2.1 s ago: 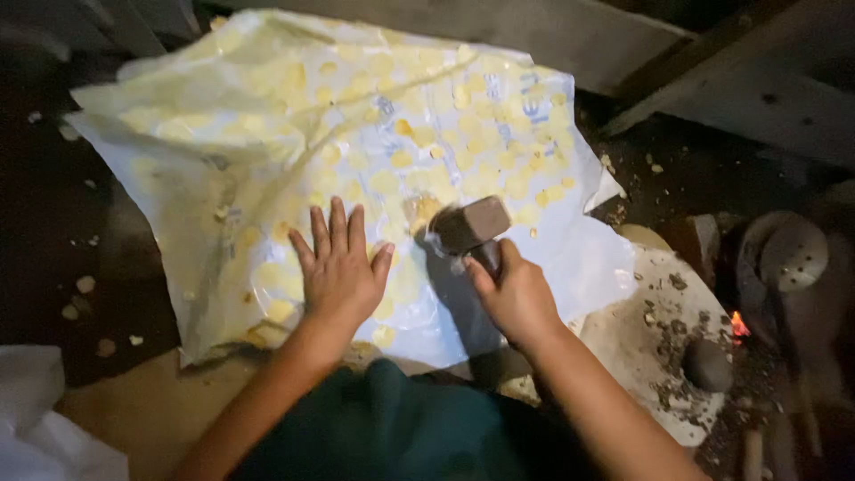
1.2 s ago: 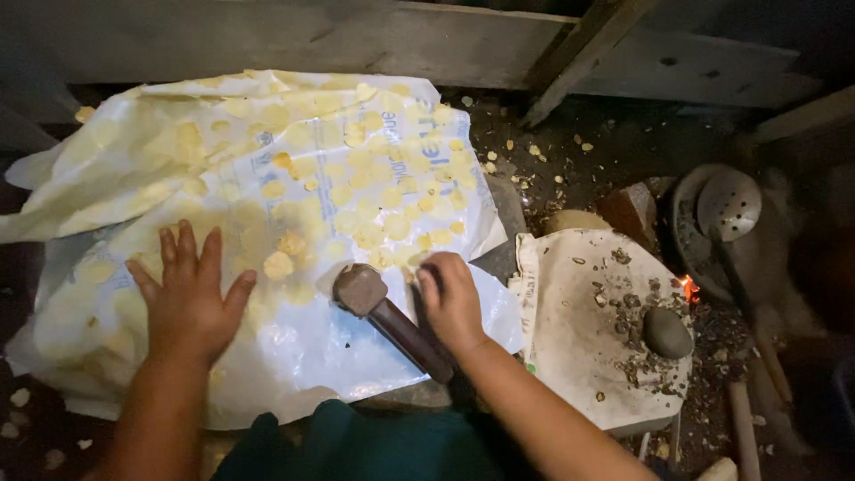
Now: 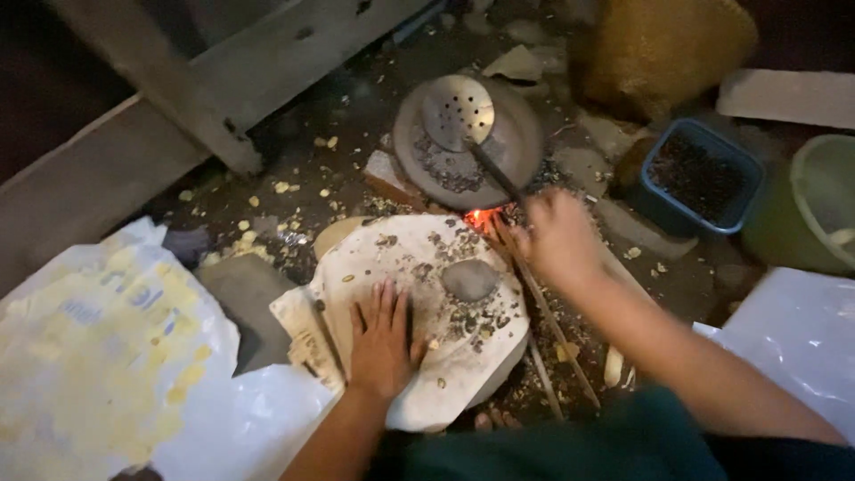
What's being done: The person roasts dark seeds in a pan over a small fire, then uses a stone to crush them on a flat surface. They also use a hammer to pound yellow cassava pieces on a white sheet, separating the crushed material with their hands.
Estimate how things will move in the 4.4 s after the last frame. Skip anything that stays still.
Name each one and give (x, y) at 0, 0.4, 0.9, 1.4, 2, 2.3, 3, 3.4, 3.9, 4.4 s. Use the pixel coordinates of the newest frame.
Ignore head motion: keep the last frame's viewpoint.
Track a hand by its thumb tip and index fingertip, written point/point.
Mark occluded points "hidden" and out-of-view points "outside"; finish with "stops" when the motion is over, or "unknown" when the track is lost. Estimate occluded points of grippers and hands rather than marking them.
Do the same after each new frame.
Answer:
perforated metal ladle with long handle: (481, 155) (537, 114) (494, 195) (525, 129) (499, 195) (494, 185) (491, 173) (498, 172) (488, 190) (478, 177)
right hand: (513, 228)/(534, 203) (583, 203)/(584, 164) (553, 230)/(544, 214) (587, 215)/(574, 179) (568, 225)/(562, 217) (554, 220)/(558, 213) (545, 213)/(553, 210) (566, 221)/(569, 210) (570, 231)/(563, 214) (544, 221)/(546, 215)

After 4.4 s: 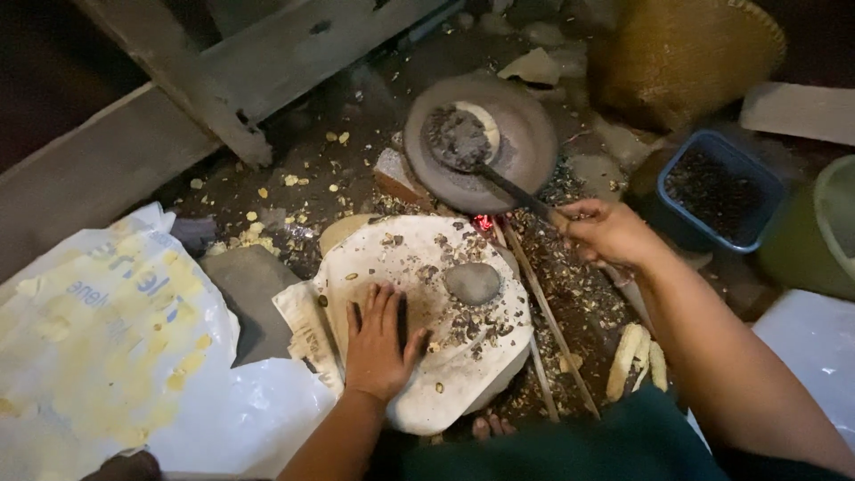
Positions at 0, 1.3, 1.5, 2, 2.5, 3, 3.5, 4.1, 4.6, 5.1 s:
left hand: (424, 328)/(398, 291) (424, 328)/(398, 290) (425, 327)/(398, 289) (422, 330)/(398, 291) (424, 329)/(398, 290) (425, 328)/(398, 289) (424, 329)/(399, 291) (388, 289)/(380, 280) (382, 278)/(377, 264) (385, 273)/(409, 270)
right hand: (556, 224)/(558, 218) (574, 228)/(570, 217) (582, 227)/(574, 215) (569, 215)/(561, 205) (581, 227)/(570, 213) (588, 228)/(576, 217) (588, 230)/(573, 217) (465, 168)/(487, 153) (458, 165)/(465, 149) (435, 275)/(438, 252)

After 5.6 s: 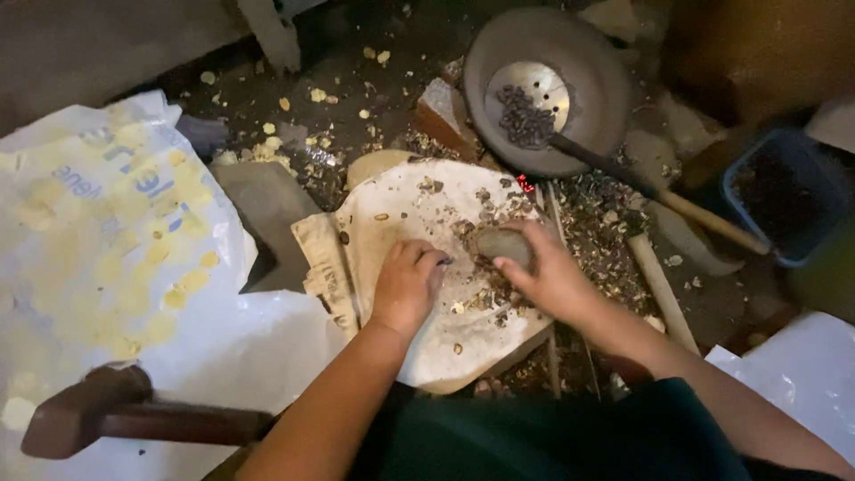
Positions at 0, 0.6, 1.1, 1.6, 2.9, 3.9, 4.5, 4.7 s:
round grey stone: (502, 246) (478, 254) (469, 247) (462, 243) (453, 240) (442, 251) (439, 235) (428, 251)
left hand: (442, 265)/(445, 258) (428, 269)/(435, 249) (442, 264)/(441, 255) (421, 256)/(421, 248) (420, 253)/(416, 244) (418, 255)/(410, 248) (390, 261)/(398, 248) (404, 255)/(404, 247)
right hand: (497, 273)/(502, 236) (471, 277)/(475, 243) (469, 269)/(470, 229) (460, 264)/(470, 236) (456, 259)/(454, 225) (445, 273)/(440, 236) (442, 258)/(443, 223) (433, 272)/(428, 239)

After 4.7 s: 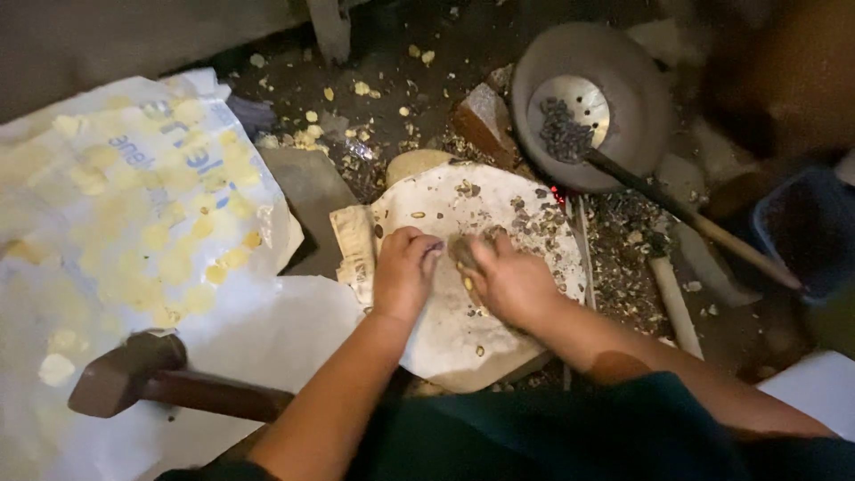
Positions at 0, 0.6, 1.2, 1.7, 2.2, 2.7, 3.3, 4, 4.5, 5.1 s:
metal hammer with dark handle: (166, 382) (166, 382) (166, 382) (166, 382) (166, 382) (166, 382) (166, 382) (169, 381) (284, 321) (268, 299)
round grey stone: (466, 253) (468, 239) (502, 237) (461, 256) (499, 243) (515, 242) stops
left hand: (438, 254)/(438, 246) (440, 255)/(437, 245) (456, 283)/(456, 276) (439, 266)/(440, 248) (435, 258)/(436, 248) (443, 261)/(445, 250) (474, 277)/(480, 275) (17, 322)/(27, 328) (114, 324)/(110, 313) (168, 319)/(161, 291)
right hand: (469, 274)/(466, 241) (466, 263)/(467, 229) (505, 263)/(502, 225) (465, 276)/(463, 243) (484, 279)/(484, 251) (469, 303)/(465, 283) (484, 277)/(480, 270) (234, 416)/(233, 362) (275, 357)/(303, 338) (258, 335)/(288, 324)

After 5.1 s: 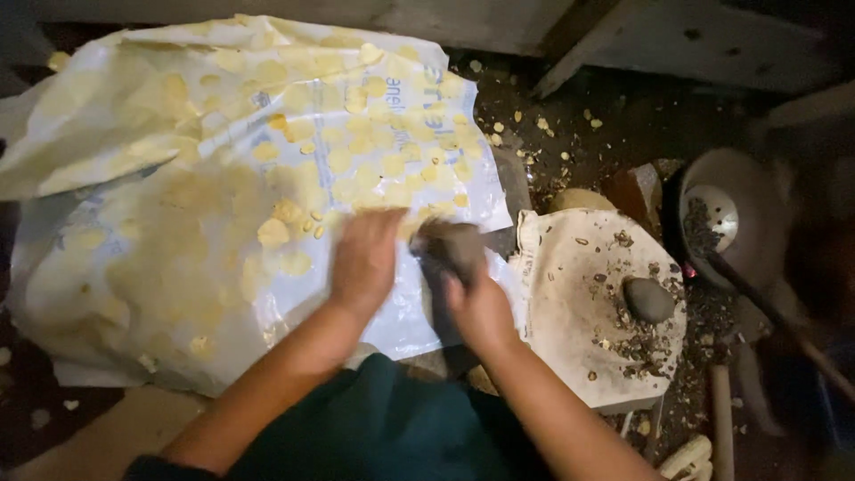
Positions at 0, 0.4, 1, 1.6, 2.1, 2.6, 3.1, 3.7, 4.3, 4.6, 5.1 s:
metal hammer with dark handle: (454, 254) (478, 232) (457, 250) (428, 256) (419, 236) (395, 260) (386, 246) (370, 239) (355, 200) (365, 214) (439, 230)
white plastic sheet with yellow chips: (254, 187) (253, 186) (251, 196) (244, 189) (241, 191) (236, 194) (232, 200) (232, 197) (229, 198) (231, 198) (288, 174)
left hand: (394, 234)/(404, 209) (330, 223)/(316, 208) (386, 262)/(393, 249) (313, 235)/(300, 214) (352, 248)/(343, 243) (291, 234)/(271, 209) (280, 233)/(267, 229) (290, 237)/(278, 225) (297, 240)/(278, 212) (330, 245)/(298, 201) (359, 307)/(363, 262)
right hand: (446, 279)/(466, 281) (462, 261)/(491, 264) (446, 277)/(472, 268) (423, 284)/(451, 260) (412, 268)/(437, 255) (398, 294)/(423, 277) (386, 277)/(411, 254) (375, 269)/(399, 248) (358, 232)/(386, 215) (367, 244)/(396, 228) (464, 270)/(486, 256)

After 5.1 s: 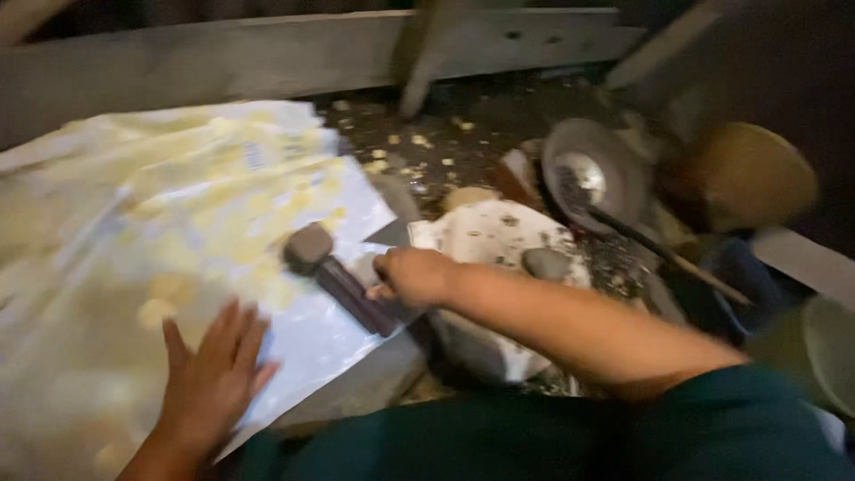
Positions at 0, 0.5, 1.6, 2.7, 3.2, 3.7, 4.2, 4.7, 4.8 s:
round grey stone: (546, 263) (546, 263) (546, 263) (531, 266) (528, 267) (517, 271) (523, 260) (518, 264) (523, 258)
white plastic sheet with yellow chips: (167, 261) (262, 201) stops
left hand: (276, 365)/(264, 322) (458, 296)/(492, 278) (525, 221)/(536, 229) (510, 280)/(505, 270) (495, 271)/(496, 266) (498, 285)/(497, 271) (495, 267)/(493, 262) (484, 281)/(489, 268) (485, 275)/(492, 265)
right hand: (368, 297)/(389, 276) (518, 295)/(513, 274) (573, 218)/(573, 211) (545, 278)/(543, 248) (539, 279)/(541, 263) (532, 283)/(524, 255) (535, 268)/(535, 250) (533, 277)/(531, 258) (536, 269)/(534, 245)

